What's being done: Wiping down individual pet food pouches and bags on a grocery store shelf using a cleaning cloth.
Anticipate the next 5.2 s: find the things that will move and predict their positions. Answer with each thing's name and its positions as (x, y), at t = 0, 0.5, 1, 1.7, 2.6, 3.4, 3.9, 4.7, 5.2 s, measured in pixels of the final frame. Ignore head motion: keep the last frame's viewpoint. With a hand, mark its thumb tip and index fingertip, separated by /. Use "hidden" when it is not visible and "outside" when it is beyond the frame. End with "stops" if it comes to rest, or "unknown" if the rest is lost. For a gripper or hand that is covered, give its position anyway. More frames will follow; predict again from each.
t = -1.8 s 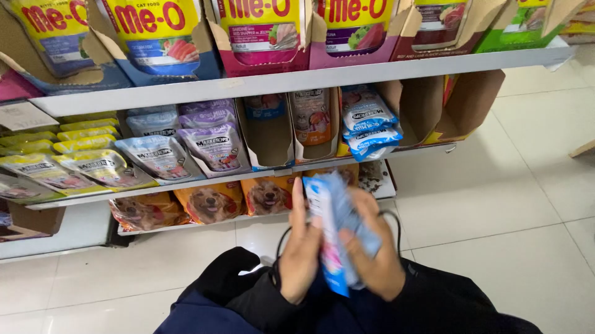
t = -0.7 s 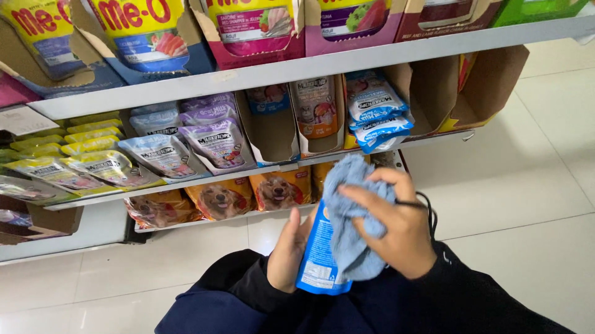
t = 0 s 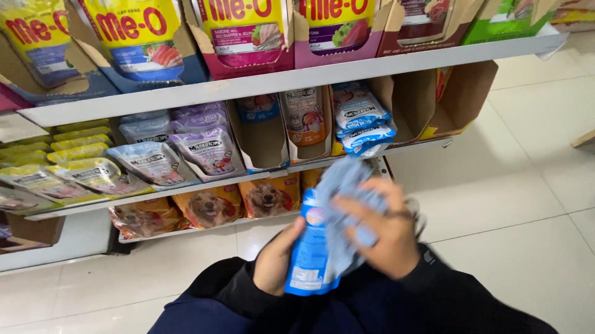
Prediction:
light blue cleaning cloth: (346, 206) (343, 209) (310, 246) (333, 226) (356, 210) (326, 238) (324, 233) (319, 244) (306, 292)
blue goat milk pet food pouch: (312, 243) (306, 246) (283, 212) (302, 256) (301, 243) (272, 206) (262, 203) (257, 199) (264, 202)
left hand: (298, 220)/(327, 221) (289, 222)/(320, 222) (260, 209)/(284, 199) (296, 227)/(318, 205) (266, 212)/(296, 214) (253, 201)/(274, 191) (251, 203)/(265, 200) (227, 205)/(254, 191) (233, 200)/(259, 191)
right hand: (345, 222)/(339, 201) (340, 220)/(334, 197) (314, 273)/(299, 262) (329, 237)/(321, 232) (364, 207)/(360, 181) (323, 256)/(310, 240) (318, 243)/(312, 221) (325, 248)/(307, 210) (315, 292)/(288, 264)

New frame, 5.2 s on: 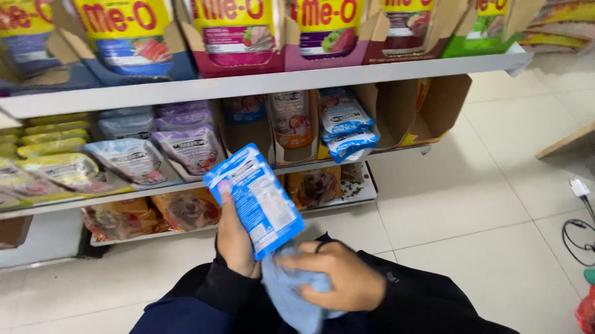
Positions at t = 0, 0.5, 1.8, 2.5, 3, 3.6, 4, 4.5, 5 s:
light blue cleaning cloth: (296, 289) (357, 265) (296, 213) (256, 247) (261, 245) (263, 244) (262, 245) (259, 240) (266, 234)
blue goat milk pet food pouch: (254, 200) (321, 242) (279, 267) (230, 154) hidden hidden hidden (234, 121) (234, 121)
blue goat milk pet food pouch: (343, 113) (343, 113) (343, 113) (343, 113) (343, 113) (343, 113) (343, 113) (343, 113) (335, 123)
left hand: (223, 197)/(249, 189) (299, 226)/(301, 197) (284, 210)/(285, 229) (270, 220)/(253, 177) (272, 214)/(250, 176) (275, 211)/(252, 176) (272, 211)/(251, 178) (268, 210)/(250, 175) (264, 204)/(254, 177)
right hand: (305, 289)/(278, 262) (339, 242)/(323, 205) (319, 265)/(293, 269) (247, 157)/(240, 151) (223, 113)/(236, 99) (251, 142)/(253, 137) (255, 145)/(258, 142) (302, 154)/(305, 131) (346, 144)/(341, 131)

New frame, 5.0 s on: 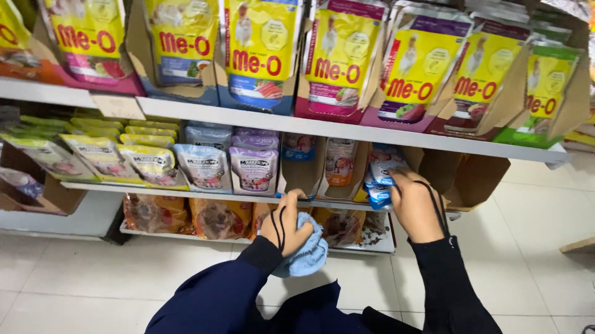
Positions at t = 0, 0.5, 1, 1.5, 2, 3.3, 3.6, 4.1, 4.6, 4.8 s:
light blue cleaning cloth: (305, 252) (301, 298) (312, 283) (322, 269) (368, 262) (361, 248) (324, 281) (322, 285) (327, 282) (390, 227)
blue goat milk pet food pouch: (386, 167) (377, 275) (348, 307) (305, 209) (283, 201) (331, 277) (328, 253) (330, 251) (332, 259) (340, 281)
left hand: (309, 225)/(305, 198) (327, 254)/(323, 273) outside/(305, 332) (306, 228)/(308, 221) (281, 217)/(286, 203) (307, 244)/(339, 248) (297, 242)/(330, 239) (292, 242)/(327, 234) (314, 260)/(332, 237) (341, 294)/(346, 248)
right hand: (394, 188)/(391, 176) (418, 272)/(400, 267) (357, 310)/(351, 315) (350, 276)/(340, 248) (376, 275)/(374, 234) (354, 267)/(342, 245) (324, 290)/(306, 284) (316, 293)/(304, 288) (325, 294)/(318, 289) (387, 245)/(381, 218)

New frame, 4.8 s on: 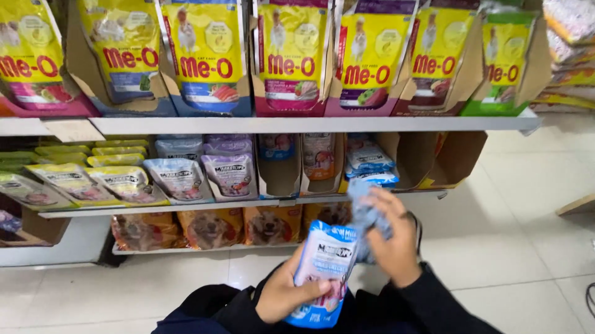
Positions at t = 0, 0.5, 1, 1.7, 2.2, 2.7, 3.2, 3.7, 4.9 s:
light blue cleaning cloth: (369, 213) (345, 230) (328, 233) (333, 232) (337, 227) (333, 245) (353, 219) (325, 233) hidden
blue goat milk pet food pouch: (323, 274) (325, 259) (308, 273) (310, 274) (310, 270) (306, 264) (309, 255) (307, 273) (302, 277)
left hand: (324, 286)/(328, 240) (315, 248)/(299, 219) (292, 244)/(324, 251) (295, 239)/(327, 239) (299, 242)/(326, 244) (299, 238)/(324, 242) (291, 234)/(320, 234) (287, 236)/(326, 245) (291, 231)/(299, 269)
right hand: (369, 232)/(359, 205) (349, 247)/(345, 216) (319, 257)/(314, 244) (317, 260)/(315, 240) (327, 246)/(324, 225) (317, 270)/(315, 253) (348, 249)/(343, 220) (323, 257)/(312, 243) (328, 254)/(319, 261)

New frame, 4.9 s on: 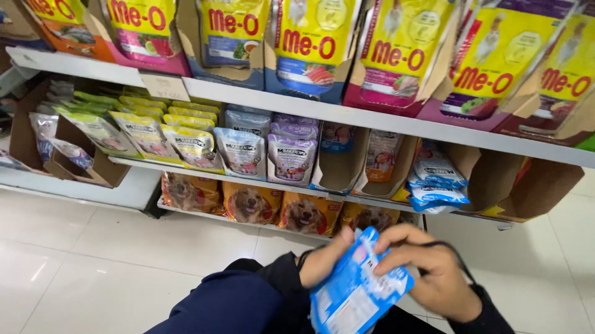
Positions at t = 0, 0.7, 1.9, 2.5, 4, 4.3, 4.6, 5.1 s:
light blue cleaning cloth: hidden (306, 257) (307, 256) (307, 257) (357, 249) (350, 280) (401, 275) (372, 258)
blue goat milk pet food pouch: (358, 286) (349, 159) hidden hidden (347, 141) stops
blue goat milk pet food pouch: (436, 167) (436, 167) (436, 167) (436, 167) (470, 170) (419, 288) (354, 267) (334, 238)
left hand: (346, 232)/(346, 273) (334, 236)/(327, 191) (334, 234)/(330, 186) (335, 233)/(329, 188) (354, 236)/(369, 229) (353, 225)/(401, 256) (351, 237)/(363, 234) (321, 205)/(339, 210)
right hand: (390, 269)/(380, 274) (369, 160)/(354, 153) (328, 127)/(326, 126) (329, 153)/(329, 143) (507, 177)/(504, 164) (469, 300)/(443, 267) (407, 239)/(390, 204) (384, 285)/(367, 221)

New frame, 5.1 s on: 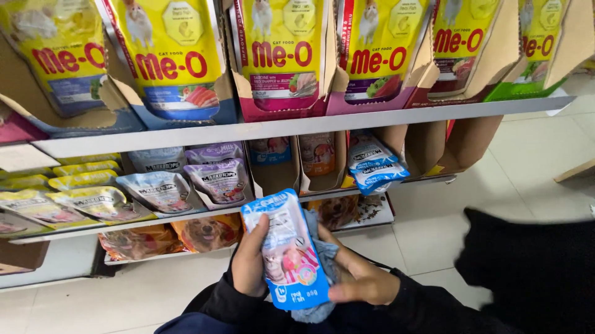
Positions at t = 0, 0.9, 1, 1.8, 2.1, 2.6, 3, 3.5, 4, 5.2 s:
light blue cleaning cloth: (321, 264) (346, 249) (297, 282) (299, 286) (303, 273) (309, 260) (352, 239) (339, 272) (294, 311) (299, 295)
blue goat milk pet food pouch: (284, 250) (269, 253) (275, 241) (308, 265) (303, 254) (308, 265) (314, 285) (309, 271) (291, 250) (298, 244)
left hand: (263, 220)/(285, 218) (241, 232)/(272, 200) (249, 234)/(276, 200) (286, 234)/(320, 227) (275, 228)/(307, 216) (281, 234)/(309, 219) (303, 256)/(326, 258) (307, 247)/(294, 217) (278, 239)/(293, 214) (268, 236)/(299, 218)
right hand: (336, 293)/(311, 225) (366, 247)/(351, 221) (316, 294)/(302, 266) (302, 291)/(291, 277) (313, 293)/(301, 269) (312, 282)/(309, 256) (344, 251)/(347, 224) (333, 266)/(325, 234) (292, 330)/(287, 301) (296, 323)/(289, 293)

